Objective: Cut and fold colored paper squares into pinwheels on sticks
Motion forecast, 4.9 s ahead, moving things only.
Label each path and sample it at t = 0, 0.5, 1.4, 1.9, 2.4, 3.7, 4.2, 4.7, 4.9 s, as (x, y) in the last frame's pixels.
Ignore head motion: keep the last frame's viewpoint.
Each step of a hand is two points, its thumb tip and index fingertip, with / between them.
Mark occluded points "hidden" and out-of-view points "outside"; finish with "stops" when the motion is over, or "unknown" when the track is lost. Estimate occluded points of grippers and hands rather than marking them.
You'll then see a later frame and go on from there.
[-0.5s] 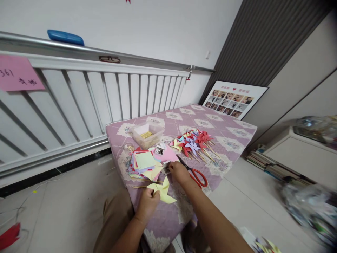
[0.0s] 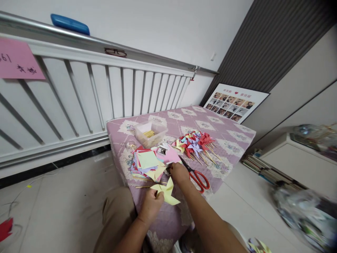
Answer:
yellow paper pinwheel: (166, 192) (165, 191) (165, 191) (176, 199) (184, 202) (181, 200) (181, 201) (180, 202) (182, 203)
left hand: (163, 193)/(163, 196) (163, 192)/(164, 194) (162, 192)/(158, 198) (174, 198)/(173, 203) (179, 202)/(177, 209) (178, 204)/(173, 210) (177, 204)/(174, 212) stops
right hand: (171, 169)/(171, 170) (175, 167)/(176, 172) (200, 207)/(197, 212) (200, 208)/(198, 206) (193, 206)/(188, 207) (185, 206)/(183, 211) (185, 206)/(183, 213) (185, 207)/(187, 210) (184, 205)/(189, 195)

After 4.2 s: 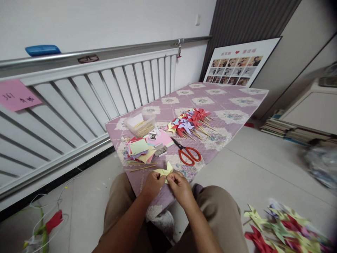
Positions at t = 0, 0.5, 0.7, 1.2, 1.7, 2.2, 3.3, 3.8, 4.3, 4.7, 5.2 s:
left hand: (164, 177)/(161, 183) (164, 177)/(161, 183) (164, 177)/(162, 183) (164, 177)/(167, 179) (163, 177)/(165, 177) (164, 177)/(166, 176) (163, 177)/(167, 174) (164, 177)/(167, 174) (163, 177)/(167, 175) stops
right hand: (169, 176)/(168, 182) (169, 177)/(171, 180) (169, 176)/(174, 167) (167, 178)/(166, 178) (162, 176)/(163, 177) (162, 176)/(163, 178) (163, 176)/(164, 178) (162, 177)/(164, 178) (162, 175)/(163, 177) (163, 175)/(162, 177) (163, 174)/(165, 178)

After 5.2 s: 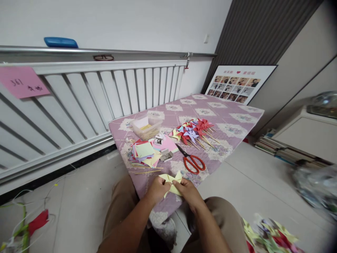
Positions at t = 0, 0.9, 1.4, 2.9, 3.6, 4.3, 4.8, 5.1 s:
yellow paper pinwheel: (172, 183) (160, 189) (159, 187) (162, 188) (159, 188) (160, 200) (154, 204) (153, 207)
thin wooden stick: (148, 171) (148, 171) (148, 171) (148, 171) (177, 187) (172, 203) (170, 228) (169, 229)
left hand: (171, 185)/(173, 185) (161, 189)/(162, 184) (161, 188)/(162, 183) (162, 187)/(164, 183) (161, 186)/(161, 183) (162, 197)/(164, 195) (157, 204)/(156, 203) (156, 205)/(153, 205)
right hand: (172, 180)/(172, 184) (164, 168)/(161, 166) (163, 167)/(161, 169) (166, 175)/(165, 178) (178, 193)/(179, 199) (173, 206)/(173, 213) (166, 215)/(166, 225) (164, 216)/(165, 227)

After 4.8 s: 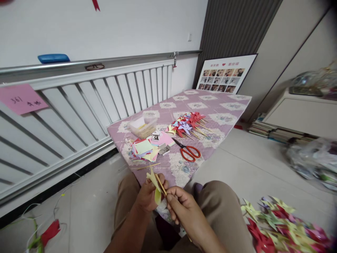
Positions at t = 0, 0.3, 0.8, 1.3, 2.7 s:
yellow paper pinwheel: (155, 186) (155, 188) (154, 187) (156, 187) (165, 177)
thin wooden stick: (170, 202) (169, 203) (168, 202) (169, 202) (176, 208)
left hand: (156, 184)/(157, 186) (156, 184)/(154, 188) (157, 185)/(154, 188) (159, 184)/(154, 187) (166, 173)/(167, 173)
right hand: (165, 192)/(166, 201) (163, 192)/(166, 202) (162, 192)/(165, 202) (165, 195)/(167, 204) (168, 186)/(169, 193)

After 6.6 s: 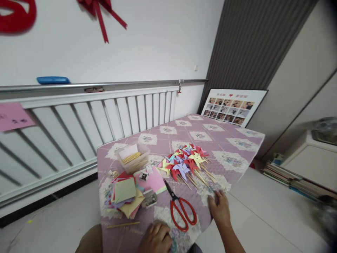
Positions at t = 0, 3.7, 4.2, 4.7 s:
right hand: (211, 194)/(213, 190) (156, 220)/(154, 221) (157, 220)/(154, 220) (157, 219)/(156, 219)

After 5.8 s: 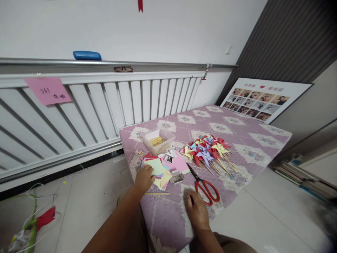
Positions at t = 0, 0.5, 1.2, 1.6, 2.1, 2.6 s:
light green paper square: (155, 167) (154, 165) (151, 157) (158, 163) (179, 219) (179, 220)
left hand: (154, 176)/(154, 172) (154, 173)/(154, 173) (146, 159)/(148, 161) (150, 170)/(154, 169) (166, 225)/(176, 226) (167, 227)/(176, 228)
right hand: (188, 195)/(186, 194) (188, 195)/(186, 194) (188, 195)/(186, 194) (189, 196)/(186, 195) (191, 197)/(188, 196) (195, 225)/(192, 223)

